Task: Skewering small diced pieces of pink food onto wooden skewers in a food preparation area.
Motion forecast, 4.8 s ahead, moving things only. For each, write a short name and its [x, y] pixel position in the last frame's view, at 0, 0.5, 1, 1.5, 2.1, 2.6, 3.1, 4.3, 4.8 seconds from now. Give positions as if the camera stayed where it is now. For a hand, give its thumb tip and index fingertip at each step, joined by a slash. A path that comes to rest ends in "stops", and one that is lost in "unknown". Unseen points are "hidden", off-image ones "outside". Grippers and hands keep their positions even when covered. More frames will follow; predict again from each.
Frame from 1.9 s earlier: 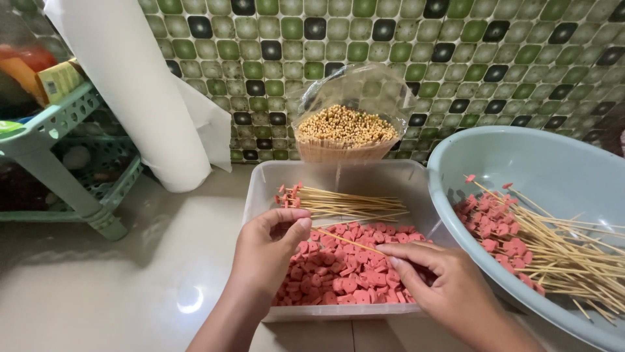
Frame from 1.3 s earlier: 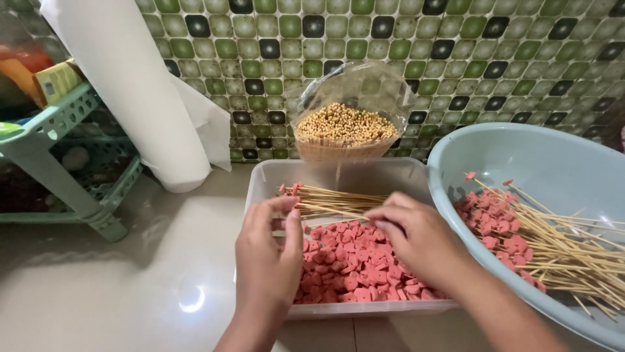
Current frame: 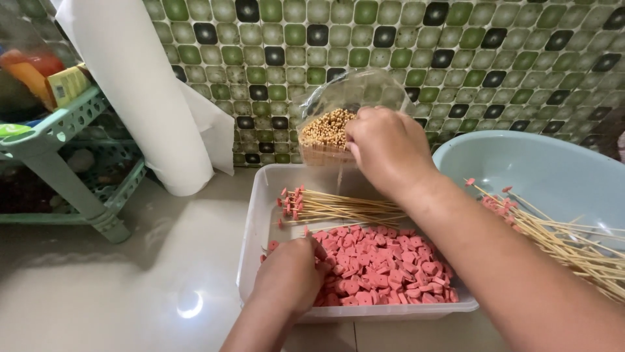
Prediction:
wooden skewer: hidden hidden [482, 70] [439, 198] [396, 221] [383, 266] [353, 233] stops
small pink food piece: hidden hidden hidden hidden [315, 230] [307, 219] [300, 207] [299, 202] [302, 201]
left hand: [325, 261]/[321, 262] [323, 258]/[318, 259] [322, 256]/[314, 272] [325, 245]/[325, 230] [313, 219]/[324, 229] [341, 237]/[338, 246] [297, 208]/[303, 203] [293, 203]/[294, 197] [304, 209]/[300, 201]
right hand: [355, 143]/[361, 150] [353, 141]/[354, 146] [592, 1]/[527, 36] [516, 151]/[520, 157] [474, 212]/[478, 220] [414, 280]/[392, 271] [393, 263]/[361, 235] [398, 265]/[366, 234] [399, 267]/[366, 234]

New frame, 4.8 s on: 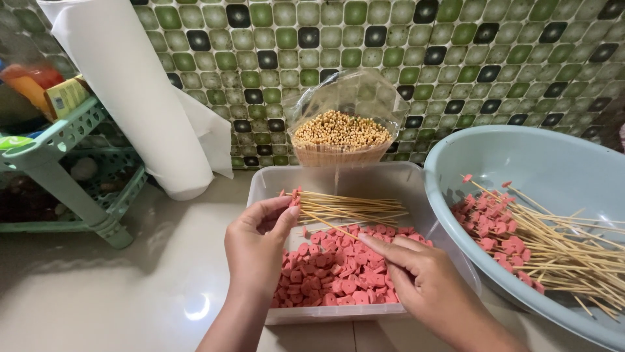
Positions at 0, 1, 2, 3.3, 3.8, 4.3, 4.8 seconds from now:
wooden skewer: [344, 232] [345, 201] hidden hidden hidden hidden hidden
wooden skewer: hidden hidden hidden hidden [423, 105] [445, 226] [438, 221]
left hand: [296, 209]/[293, 201] [313, 223]/[320, 226] [329, 258]/[333, 251] [327, 253]/[332, 253] [321, 247]/[339, 243] [332, 253]/[341, 248] [324, 238]/[348, 233]
right hand: [392, 263]/[359, 232] [396, 211]/[376, 222] [355, 139]/[341, 136] [365, 146]/[358, 149] [506, 52]/[515, 47] [521, 185]/[515, 173] [525, 191]/[516, 189]

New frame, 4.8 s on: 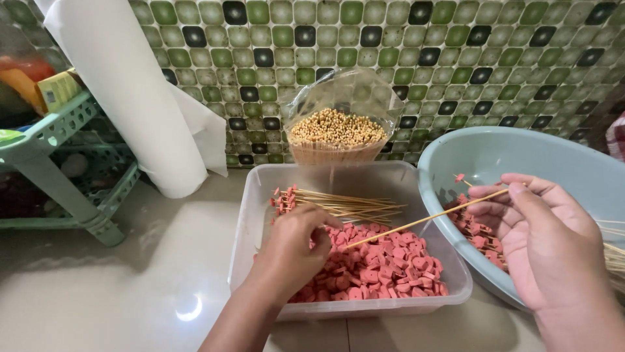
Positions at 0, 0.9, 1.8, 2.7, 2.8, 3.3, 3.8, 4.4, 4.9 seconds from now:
wooden skewer: [430, 218] [391, 264] [378, 245] [338, 226] [337, 226] [337, 231] [347, 231] [351, 230] [340, 180]
small pink food piece: hidden hidden hidden [283, 194] [284, 194] [287, 197] [296, 199] [299, 203] [289, 168]
left hand: [317, 235]/[341, 230] [317, 223]/[331, 202] [307, 211]/[308, 204] [284, 196]/[282, 185] [282, 196]/[280, 185] [279, 196]/[279, 187] [300, 205]/[297, 188] [308, 209]/[306, 192] [299, 236]/[303, 232]
right hand: [514, 188]/[505, 186] [451, 254]/[433, 247] [430, 253]/[415, 260] [393, 265]/[358, 231] [393, 265]/[357, 232] [394, 268]/[359, 242] [401, 268]/[367, 240] [402, 265]/[369, 233] [407, 203]/[376, 207]

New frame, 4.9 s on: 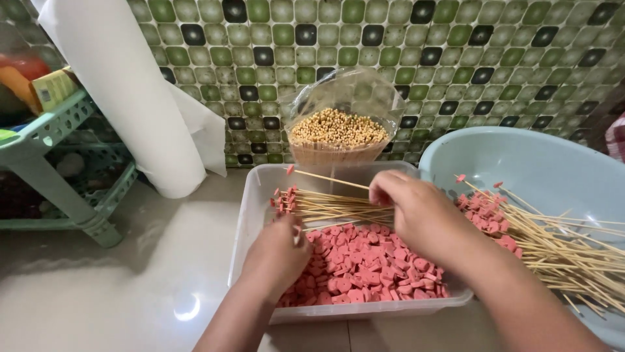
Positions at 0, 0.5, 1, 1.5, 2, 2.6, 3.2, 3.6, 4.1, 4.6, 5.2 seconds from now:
wooden skewer: [342, 182] [336, 195] hidden hidden hidden hidden hidden hidden hidden hidden hidden
wooden skewer: hidden hidden hidden hidden [420, 66] [419, 215] [400, 243] [338, 225] [338, 233] stops
small pink food piece: [290, 170] [286, 186] hidden hidden hidden hidden hidden hidden hidden hidden hidden
left hand: [301, 239]/[304, 235] [311, 259]/[309, 259] [319, 256]/[309, 258] [307, 252]/[324, 248] [312, 252]/[326, 250] [315, 256]/[330, 251] [316, 234]/[325, 233] [302, 210]/[309, 204] [284, 202]/[279, 191] [286, 216]/[293, 197] [298, 225]/[300, 195]
right hand: [410, 206]/[379, 210] [364, 212]/[350, 200] [337, 137]/[320, 135] [356, 142]/[350, 156] outside [452, 162]/[441, 159] [446, 248]/[429, 247] [373, 257]/[348, 226] [376, 261]/[349, 233] stops

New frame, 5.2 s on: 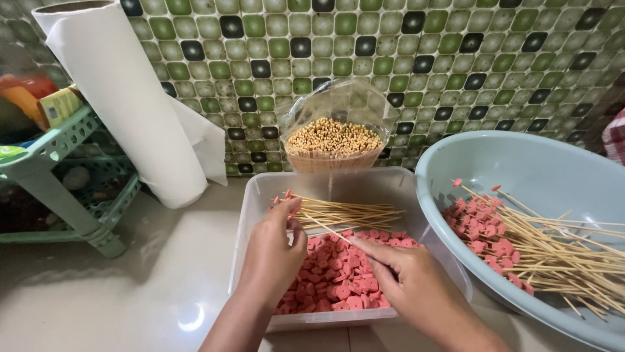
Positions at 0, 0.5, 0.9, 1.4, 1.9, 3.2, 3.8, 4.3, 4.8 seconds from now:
wooden skewer: [340, 236] [347, 217] [334, 199] hidden hidden hidden hidden hidden hidden
wooden skewer: hidden hidden hidden hidden hidden hidden hidden [341, 104] [403, 166]
small pink food piece: [294, 208] [299, 184] [287, 194] hidden hidden hidden hidden hidden hidden
left hand: [298, 231]/[299, 201] [306, 246]/[301, 234] [303, 261]/[302, 260] [307, 251]/[298, 247] [311, 249]/[291, 223] [318, 252]/[331, 248] [313, 253]/[332, 245] [297, 259]/[334, 247] [302, 231]/[316, 215]
right hand: [376, 264]/[349, 237] [377, 238]/[353, 210] [378, 219]/[352, 217] [349, 229]/[346, 238] [330, 235]/[325, 233] [351, 130]/[336, 128] [350, 149]/[340, 153] [352, 44]/[347, 54] [486, 64]/[471, 78]

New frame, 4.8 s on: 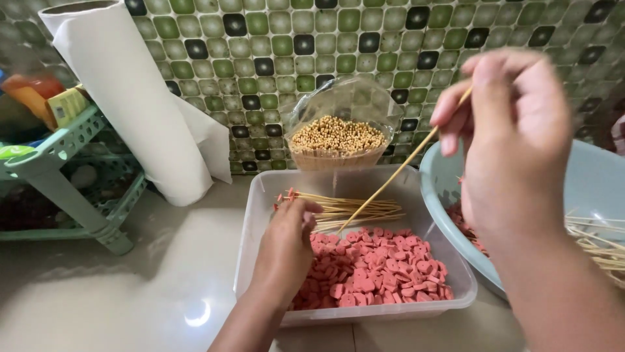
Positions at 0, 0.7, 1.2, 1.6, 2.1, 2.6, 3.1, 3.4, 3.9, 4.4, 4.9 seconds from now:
wooden skewer: [405, 163] [403, 234] [340, 223] [340, 228] [340, 231] [340, 234] [343, 229] [346, 230] [355, 214] [338, 201] hidden
small pink food piece: hidden hidden [289, 206] [291, 205] [289, 206] [291, 211] [300, 202] [305, 197] [313, 188] [291, 193] hidden
left hand: [304, 229]/[319, 213] [330, 215]/[343, 206] [295, 209]/[294, 195] [294, 211]/[294, 197] [296, 212]/[292, 200] [291, 210]/[286, 200] [302, 214]/[299, 194] [302, 221]/[306, 203] [307, 226]/[304, 210] [343, 253]/[325, 271] [332, 257]/[332, 261]
right hand: [488, 59]/[473, 74] [429, 244]/[401, 236] [390, 255]/[350, 218] [378, 255]/[349, 225] [378, 258]/[352, 231] [381, 258]/[351, 233] [382, 255]/[355, 229] [381, 252]/[355, 229] [393, 245]/[359, 209] [375, 216]/[350, 211] [361, 207]/[338, 202]

